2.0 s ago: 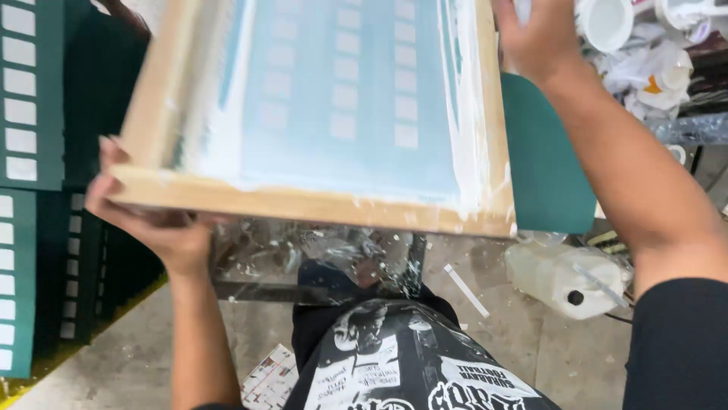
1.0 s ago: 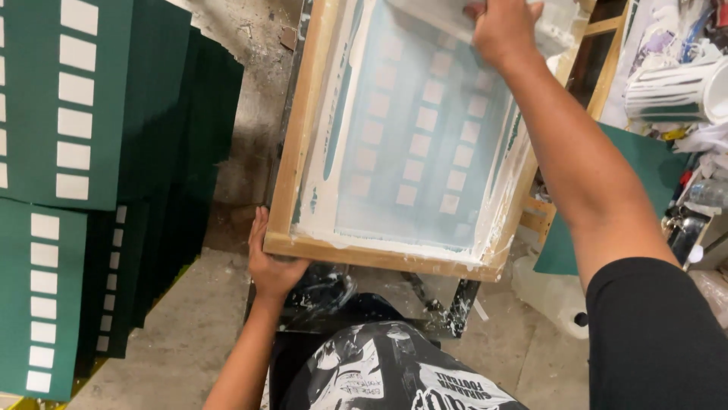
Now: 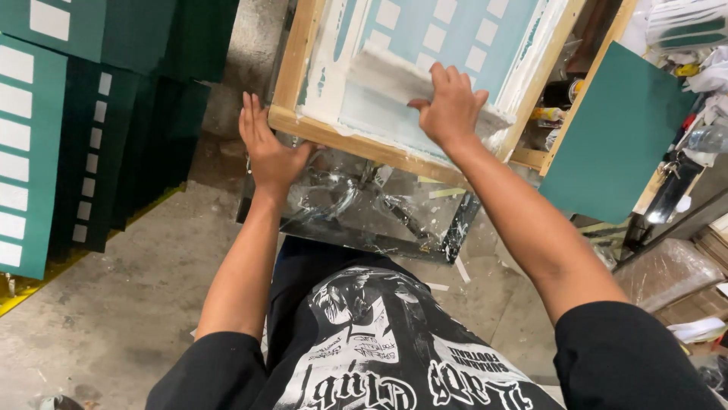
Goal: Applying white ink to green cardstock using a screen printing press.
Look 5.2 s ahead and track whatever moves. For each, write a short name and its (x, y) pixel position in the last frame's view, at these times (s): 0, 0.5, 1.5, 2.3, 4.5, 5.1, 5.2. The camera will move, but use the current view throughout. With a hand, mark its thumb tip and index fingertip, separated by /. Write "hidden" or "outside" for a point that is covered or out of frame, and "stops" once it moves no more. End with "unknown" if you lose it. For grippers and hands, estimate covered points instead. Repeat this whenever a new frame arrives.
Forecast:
wooden screen printing frame: (432, 32) (441, 33) outside outside (599, 40) outside outside
ink-covered squeegee: (430, 89) outside hidden hidden hidden outside outside
green cardstock sheet: (618, 134) (618, 134) (618, 134) (556, 136) (352, 27) hidden hidden
left hand: (322, 140)/(264, 105) (306, 155)/(261, 125) unknown
right hand: (411, 106)/(430, 81) outside (712, 167)/(718, 169) (491, 323)/(494, 322) (615, 226)/(618, 226) outside outside

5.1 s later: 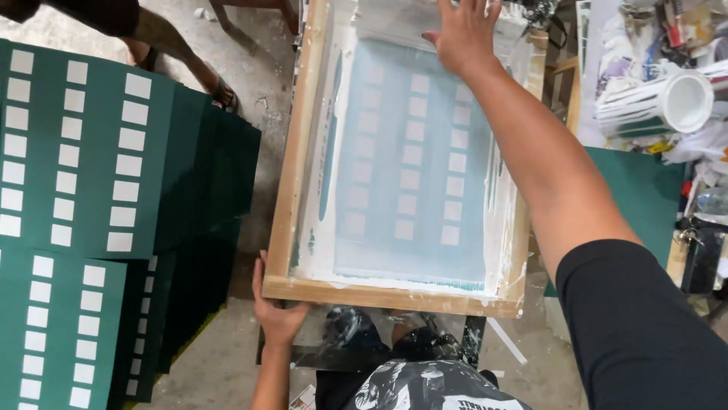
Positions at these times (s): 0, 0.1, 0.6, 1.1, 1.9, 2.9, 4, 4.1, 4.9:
wooden screen printing frame: (409, 148) (404, 148) (406, 150) (412, 147) (414, 148) (427, 157) (404, 72) stops
ink-covered squeegee: (444, 20) (438, 17) (443, 31) (408, 240) (420, 142) (445, 28) hidden hidden hidden
green cardstock sheet: (631, 205) (631, 205) (631, 205) (631, 205) (631, 205) (631, 205) (586, 215) (574, 218) (304, 232)
left hand: (320, 294)/(260, 260) (317, 288)/(265, 257) (308, 285)/(265, 261) (321, 258)/(275, 239) (316, 258)/(274, 246) (331, 322)/(246, 311) (492, 205)/(495, 192) (473, 205)/(474, 193) (401, 214)/(402, 188)
right hand: (431, 32)/outside (420, 27)/outside (434, 35)/(428, 16) (407, 220)/(404, 205) (414, 142)/(422, 117) (640, 48)/(666, 25) (541, 382)/(546, 382) (541, 373)/(548, 372) (475, 363)/(480, 365)

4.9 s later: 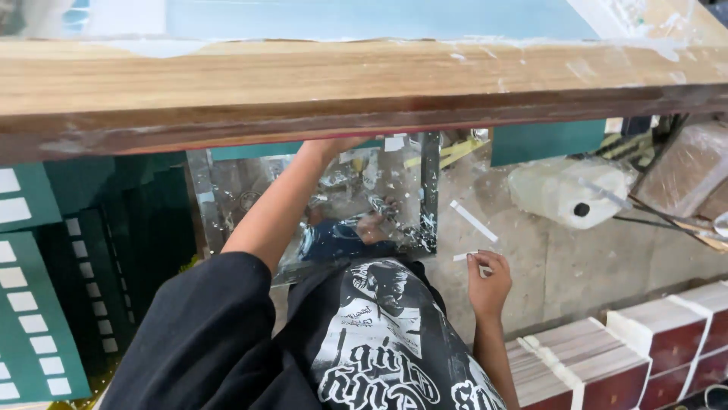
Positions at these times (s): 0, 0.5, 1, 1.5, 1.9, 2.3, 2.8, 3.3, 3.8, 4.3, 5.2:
wooden screen printing frame: (364, 51) (364, 51) (364, 51) (354, 43) (346, 35) (342, 31) (341, 20) (348, 34) (353, 29) (357, 22) outside
ink-covered squeegee: hidden hidden hidden hidden outside outside (355, 18) (371, 125) (365, 28) outside hidden
green cardstock sheet: (273, 149) (286, 117) (362, 100) (339, 63) stops
left hand: (373, 120)/(368, 89) (394, 121)/(396, 80) (370, 119)/(355, 41) unknown
right hand: (470, 257)/(475, 258) (480, 285)/(484, 285) (503, 266)/(507, 266) (647, 19)/(647, 21) outside outside (367, 24)/(359, 3) (369, 127)/(366, 107) (365, 46)/(367, 15) outside (639, 68)/(644, 65)

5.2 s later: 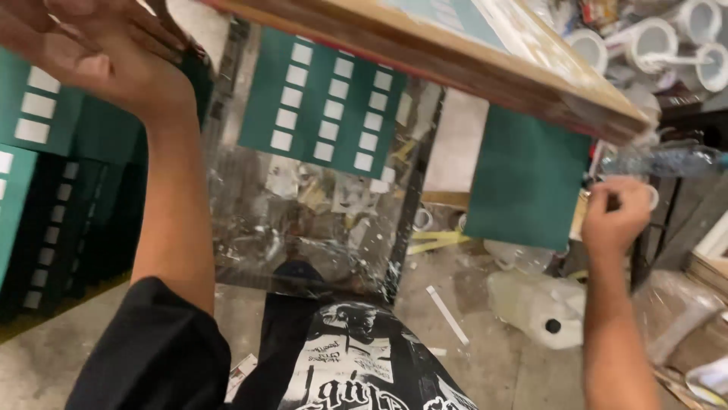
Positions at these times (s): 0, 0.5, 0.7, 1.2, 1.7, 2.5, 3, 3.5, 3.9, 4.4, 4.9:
wooden screen printing frame: (444, 34) (405, 81) (395, 93) (377, 114) (377, 114) (377, 114) (377, 114) (341, 39) (359, 99) (370, 106) (364, 73)
ink-covered squeegee: hidden hidden hidden hidden hidden hidden hidden outside outside outside (334, 99)
green cardstock sheet: (526, 177) (499, 147) (500, 151) (402, 128) (347, 135) (278, 143) (327, 108) hidden hidden hidden hidden
left hand: (134, 50)/(103, 5) (431, 158)/(416, 148) (421, 157)/(416, 150) (299, 133)/(304, 129) (304, 123)/(285, 97) (379, 176)/(388, 139) (348, 137)/(315, 69) (199, 91)/outside (241, 175)/(188, 136) (240, 172)/(198, 140) (253, 159)/(209, 127)
right hand: (597, 190)/(601, 188) (451, 369)/(453, 368) (451, 366)/(453, 364) (458, 322)/(461, 322) (426, 337)/(431, 335) (435, 369)/(440, 369) (472, 312)/(478, 308) outside outside outside (351, 110)/(347, 95)

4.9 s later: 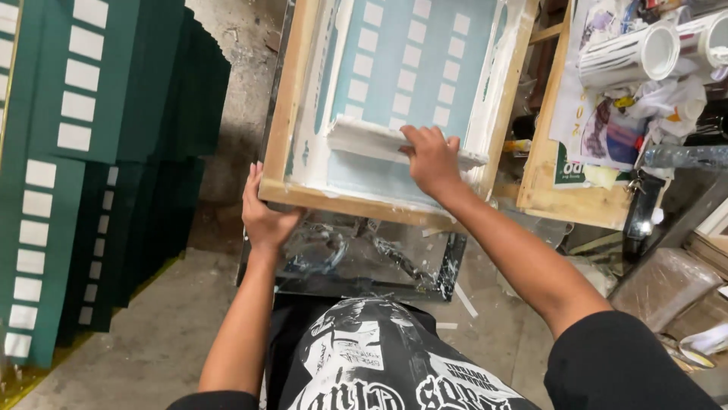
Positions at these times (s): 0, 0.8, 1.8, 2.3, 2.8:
wooden screen printing frame: (400, 80) (405, 99) (400, 115) (295, 14) hidden
ink-covered squeegee: (404, 145) (409, 145) outside outside hidden
left hand: (306, 197)/(261, 168) (307, 200)/(262, 179) (290, 210)/(243, 182) (284, 193)/(232, 108) (389, 318)/(418, 253)
right hand: (406, 142)/(403, 126) (402, 152)/(409, 130) outside (612, 101)/(619, 98) outside/(492, 409)

